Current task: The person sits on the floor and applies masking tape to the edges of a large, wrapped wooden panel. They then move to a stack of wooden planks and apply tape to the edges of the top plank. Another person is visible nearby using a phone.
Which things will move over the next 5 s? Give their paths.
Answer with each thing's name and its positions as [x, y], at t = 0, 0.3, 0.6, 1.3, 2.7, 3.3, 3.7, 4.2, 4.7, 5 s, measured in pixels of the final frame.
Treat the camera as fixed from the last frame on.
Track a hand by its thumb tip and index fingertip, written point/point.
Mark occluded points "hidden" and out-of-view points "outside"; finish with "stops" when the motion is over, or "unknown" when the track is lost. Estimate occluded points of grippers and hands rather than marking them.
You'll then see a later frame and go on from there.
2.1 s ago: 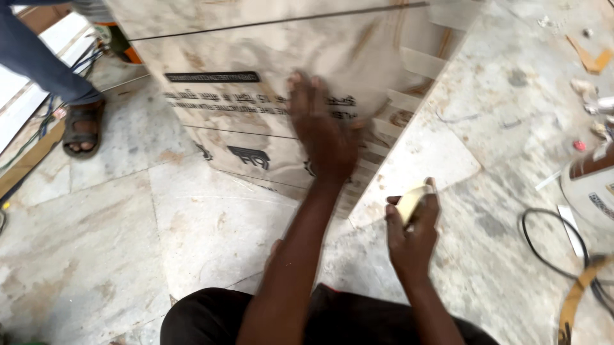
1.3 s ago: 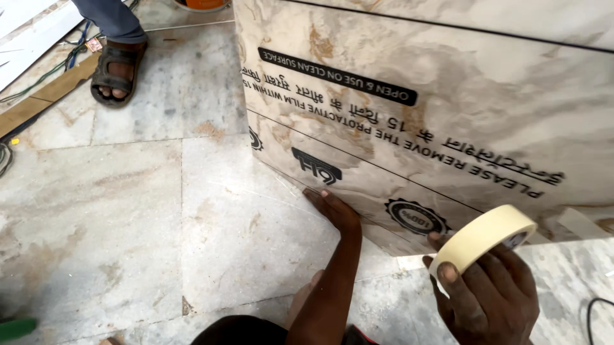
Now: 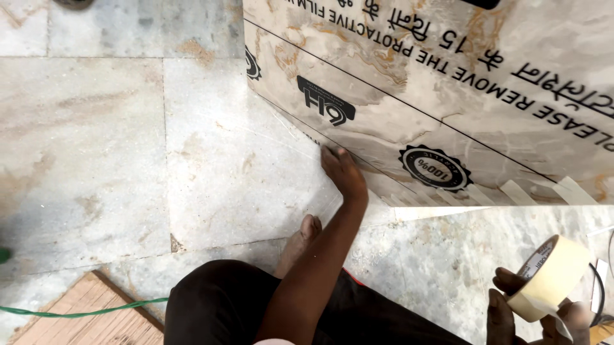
roll of cream masking tape: [551, 278] [558, 281] [555, 290] [519, 269] [441, 254] [444, 255] [447, 256] [480, 266] [520, 267] outside
left hand: [342, 150]/[324, 147] [364, 169]/[359, 168] [353, 174]/[353, 166] [358, 177]/[358, 172] [384, 213]/[363, 210] [395, 211]/[369, 214] [408, 212]/[380, 214] [450, 209]/[415, 212] [478, 210]/[443, 202] [481, 184]/[457, 180]
right hand: [552, 290]/[546, 276] [581, 291]/[566, 276] [562, 289]/[538, 279] [539, 272]/[495, 270] [432, 247]/[477, 238] [437, 249]/[480, 242] [436, 258]/[480, 242] [467, 267]/[523, 252] [496, 266]/[579, 263] [546, 205]/outside

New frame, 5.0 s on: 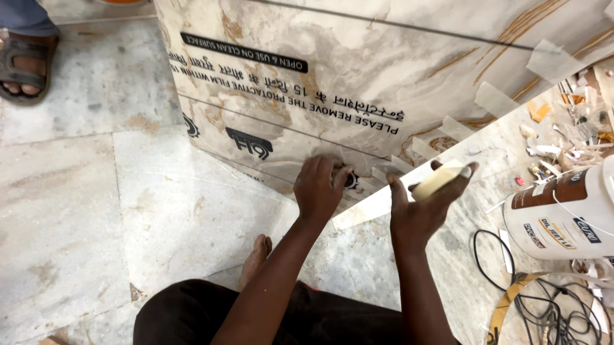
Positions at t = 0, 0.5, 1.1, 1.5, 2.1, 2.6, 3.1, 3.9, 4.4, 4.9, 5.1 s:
roll of cream masking tape: [437, 181] [437, 168] [464, 161] [496, 132] outside outside outside hidden hidden hidden hidden
left hand: [352, 168]/[335, 167] [409, 169]/[373, 120] [414, 154]/[381, 107] [455, 136]/[437, 64] [498, 31]/outside outside outside unknown
right hand: [391, 176]/[478, 168] [407, 166]/[476, 140] [421, 154]/[508, 135] [452, 121]/[545, 110] [551, 26]/outside outside outside unknown

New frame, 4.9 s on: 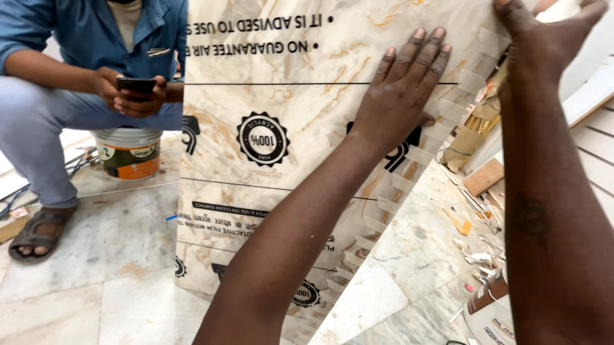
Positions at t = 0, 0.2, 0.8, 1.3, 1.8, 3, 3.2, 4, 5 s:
roll of cream masking tape: [556, 10] [561, 8] hidden hidden [68, 252] [247, 187] [242, 192] [290, 181] outside
left hand: [431, 125]/[446, 46] [424, 128]/[444, 50] [363, 145]/[377, 90] outside outside outside [197, 255]/[167, 226] [234, 125]/[226, 117] outside
right hand: [504, 10]/outside [523, 4]/outside [456, 15]/outside [386, 86]/[389, 59] [81, 292]/[14, 286] [219, 214]/[200, 203] [216, 218]/[197, 210] [265, 203]/[258, 196] [468, 10]/outside

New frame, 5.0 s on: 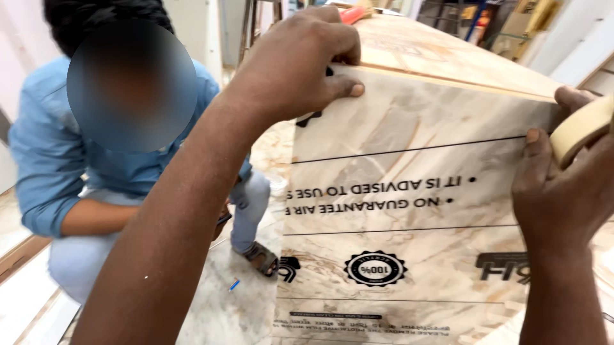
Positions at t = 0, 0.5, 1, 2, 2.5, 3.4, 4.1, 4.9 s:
roll of cream masking tape: [585, 129] [551, 188] [581, 231] outside outside outside outside outside
left hand: [362, 91]/[347, 61] [438, 185]/[429, 166] [500, 200]/[481, 183] [588, 261]/[578, 239] outside/[599, 264] outside [508, 265]/[488, 258] outside
right hand: [534, 135]/[584, 110] [479, 193]/[537, 162] [502, 229]/[561, 217] [593, 307]/outside outside outside outside outside

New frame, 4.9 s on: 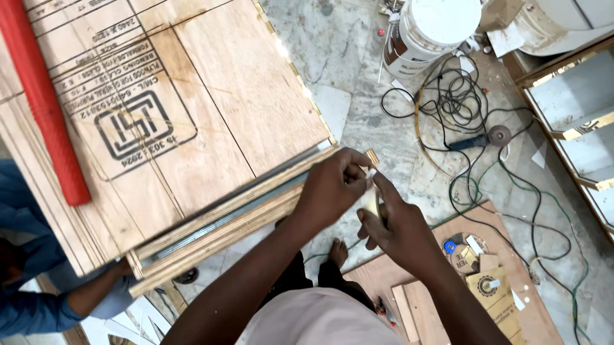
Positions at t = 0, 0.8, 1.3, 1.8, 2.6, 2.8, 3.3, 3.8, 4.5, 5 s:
roll of cream masking tape: [370, 202] [373, 188] [381, 182] [372, 183] [366, 186] [368, 191] [365, 193] [363, 191] [360, 192] [338, 193]
left hand: [370, 182]/[366, 164] [369, 164]/[364, 155] [359, 140]/[351, 142] [350, 137]/[343, 135] [344, 143]/[346, 143] [344, 140]/[339, 142] [362, 159]/[348, 149] [362, 164]/[349, 148] stops
right hand: [360, 216]/[372, 174] [359, 198]/[374, 151] [373, 175]/[372, 160] [370, 166]/[363, 161] [366, 168]/[360, 165] [367, 166]/[360, 164] [364, 167]/[358, 170] [364, 166]/[357, 167] [363, 164]/[358, 162] [346, 167]/[340, 168]

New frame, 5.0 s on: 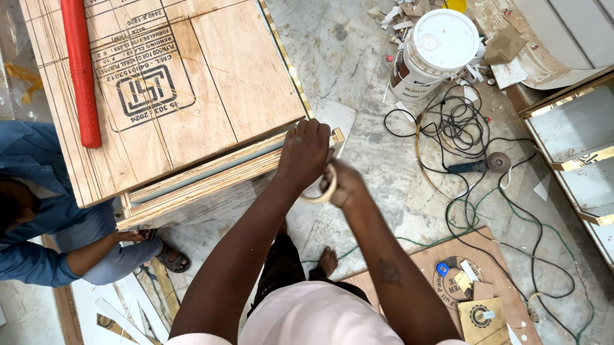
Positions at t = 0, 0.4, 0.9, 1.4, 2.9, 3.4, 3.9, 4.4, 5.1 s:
roll of cream masking tape: [319, 183] [324, 202] [329, 227] [200, 247] [146, 265] [150, 256] [148, 258] [159, 263] [169, 261]
left hand: [330, 152]/[322, 136] [321, 143]/[317, 133] [234, 180]/[231, 173] [154, 225]/[144, 209] [135, 203]/[132, 205] [154, 204]/[150, 202] [146, 209]/[149, 206] [161, 225]/[148, 209] [151, 227]/[137, 217]
right hand: [328, 160]/[322, 161] [337, 182]/[331, 182] [339, 209]/[341, 206] [201, 238]/[213, 225] [128, 254]/[157, 226] [138, 244]/[156, 225] [135, 246]/[153, 228] [146, 235]/[157, 232] [154, 228]/[168, 232]

